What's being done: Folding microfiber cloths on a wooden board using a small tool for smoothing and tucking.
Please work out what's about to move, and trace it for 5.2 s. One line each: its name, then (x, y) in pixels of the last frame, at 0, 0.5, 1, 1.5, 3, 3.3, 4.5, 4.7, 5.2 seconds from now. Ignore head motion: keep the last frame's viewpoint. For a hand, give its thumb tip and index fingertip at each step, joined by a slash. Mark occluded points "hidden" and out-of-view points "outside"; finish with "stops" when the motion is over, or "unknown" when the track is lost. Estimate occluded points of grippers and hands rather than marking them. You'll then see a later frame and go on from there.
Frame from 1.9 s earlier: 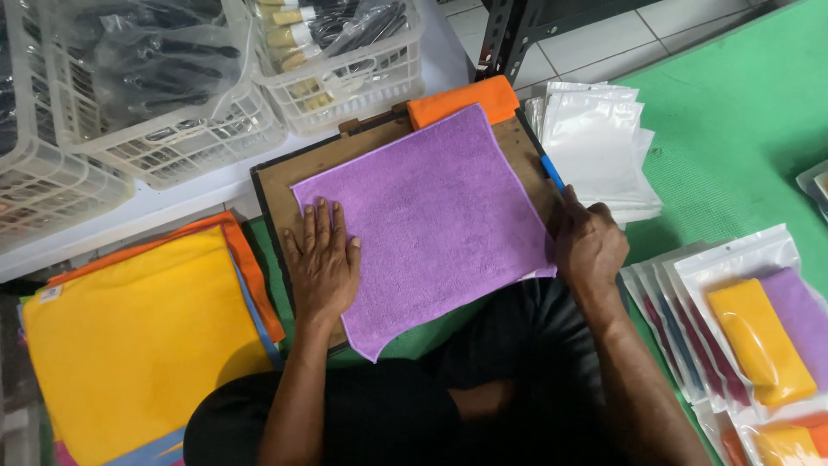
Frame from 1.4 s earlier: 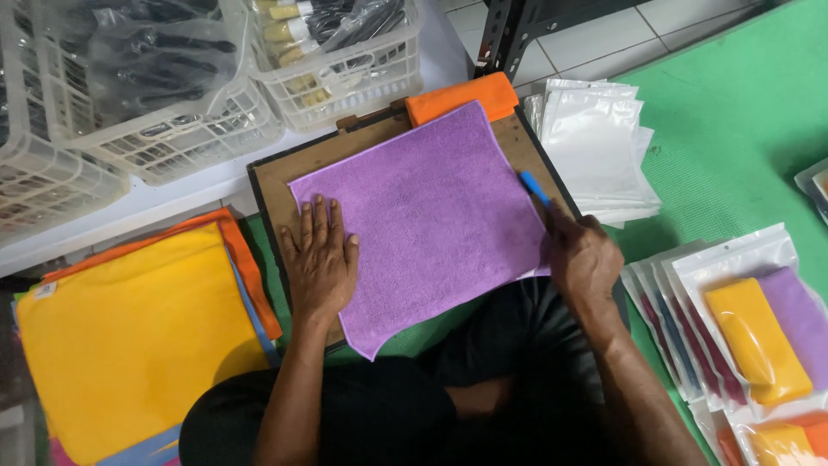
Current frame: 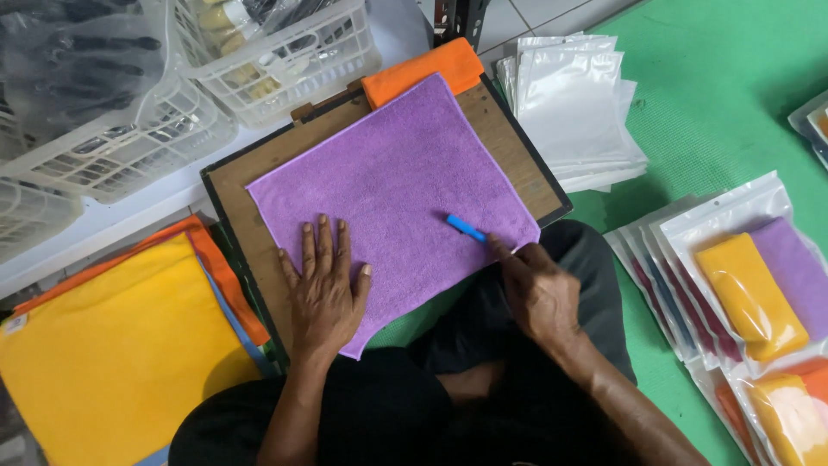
purple microfiber cloth: (392, 207) (392, 207) (406, 222) (396, 201) (384, 194) stops
small blue brush: (481, 237) (516, 232) (480, 139) (444, 48) (540, 223) (513, 252) (255, 294) (224, 214) (217, 203)
left hand: (368, 270)/(343, 226) (368, 270)/(345, 225) (287, 201)/(273, 171) (247, 141)/(243, 142) (356, 260)/(325, 219) (353, 262)/(323, 221) (321, 351)/(312, 315) (326, 348)/(315, 314) (317, 348)/(310, 317)
right hand: (505, 266)/(497, 249) (537, 266)/(529, 244) (482, 156)/(491, 137) (464, 78)/(473, 71) (560, 249)/(553, 225) (541, 284)/(530, 258) (358, 266)/(317, 269) (322, 207)/(306, 202) (323, 193)/(290, 189)

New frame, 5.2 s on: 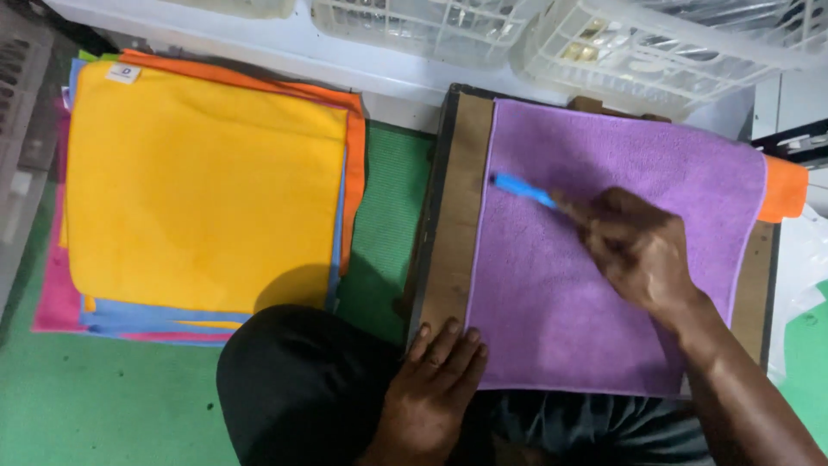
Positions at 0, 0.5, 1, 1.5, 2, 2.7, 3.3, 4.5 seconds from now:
purple microfiber cloth: (602, 252) (602, 252) (602, 252) (602, 252) (602, 252) (610, 261) (599, 344) (568, 286)
small blue brush: (543, 198) (524, 252) (485, 427) (822, 374) (774, 357) (800, 391) stops
left hand: (474, 389)/(484, 351) (484, 195)/(528, 155) (498, 168)/(529, 132) (493, 379)/(511, 306) (485, 391)/(523, 376) (475, 397)/(504, 381) outside/(474, 452) (468, 220)/(474, 212)
right hand: (586, 230)/(558, 201) (564, 289)/(540, 256) (526, 456)/(503, 424) (815, 404)/(818, 397) (770, 375)/(795, 361) (704, 434)/(728, 405) outside (718, 254)/(723, 244)

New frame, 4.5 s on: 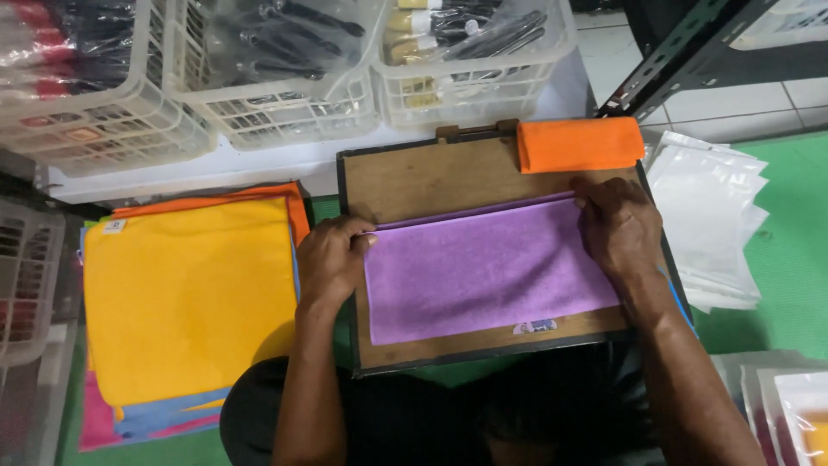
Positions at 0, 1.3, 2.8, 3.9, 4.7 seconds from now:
left hand: (370, 243)/(374, 235) (373, 236)/(377, 232) (369, 238)/(370, 236) (448, 276)/(430, 229) (475, 293)/(459, 240)
right hand: (578, 205)/(579, 196) (573, 198)/(581, 195) (569, 188)/(574, 184) (568, 208)/(584, 181) (500, 304)/(513, 242)

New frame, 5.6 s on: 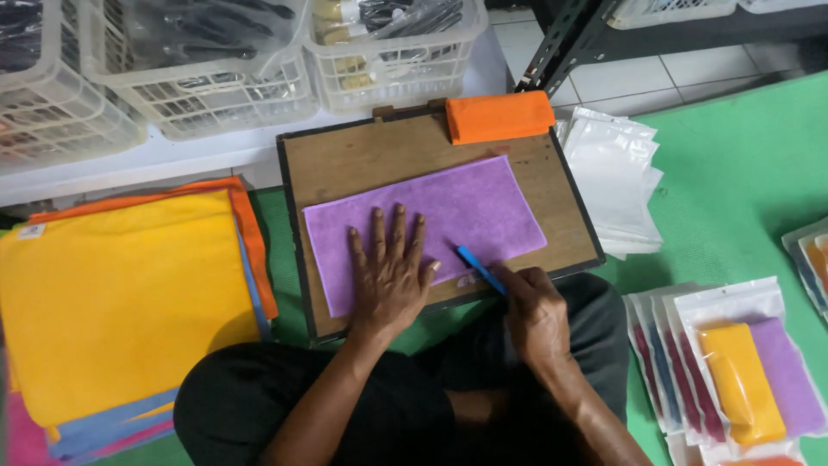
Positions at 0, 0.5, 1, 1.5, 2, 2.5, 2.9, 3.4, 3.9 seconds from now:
purple microfiber cloth: (424, 233) (424, 233) (424, 233) (429, 237) (426, 239) (414, 233) (418, 237) (407, 241) (408, 236)
small blue brush: (488, 276) (580, 202) (556, 200) (560, 215) stops
left hand: (436, 268)/(421, 223) (436, 267)/(419, 222) (466, 284)/(450, 233) (495, 200)/(491, 202) (522, 176)/(498, 183) (470, 176)/(459, 164) (467, 181)/(460, 168) (457, 177)/(459, 162) (456, 176)/(460, 156)
right hand: (515, 287)/(500, 273) (576, 221)/(585, 206) (552, 225)/(565, 204) (519, 247)/(535, 227) (509, 257)/(517, 211) (501, 251)/(496, 224) (501, 256)/(492, 232) (500, 258)/(486, 235) (510, 265)/(492, 229)

